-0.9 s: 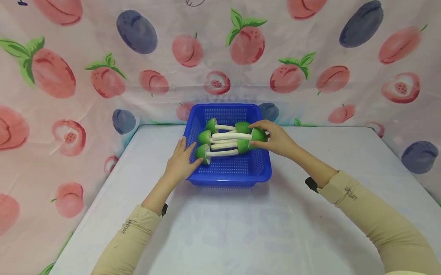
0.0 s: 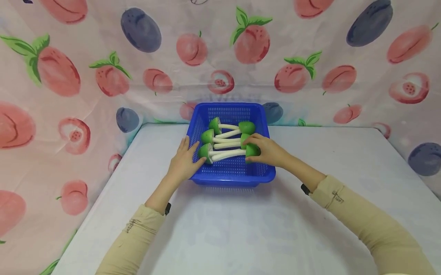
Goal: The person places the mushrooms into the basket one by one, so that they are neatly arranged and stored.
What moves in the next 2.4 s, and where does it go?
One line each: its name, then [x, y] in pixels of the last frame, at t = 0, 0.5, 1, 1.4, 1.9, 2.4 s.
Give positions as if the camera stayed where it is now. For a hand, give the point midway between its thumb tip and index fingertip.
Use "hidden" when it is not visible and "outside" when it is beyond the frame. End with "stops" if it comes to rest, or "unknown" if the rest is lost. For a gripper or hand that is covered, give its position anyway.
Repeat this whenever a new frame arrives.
green-capped mushroom with white stem: [238, 152] [236, 157] [236, 160] [236, 161] [236, 161] hidden

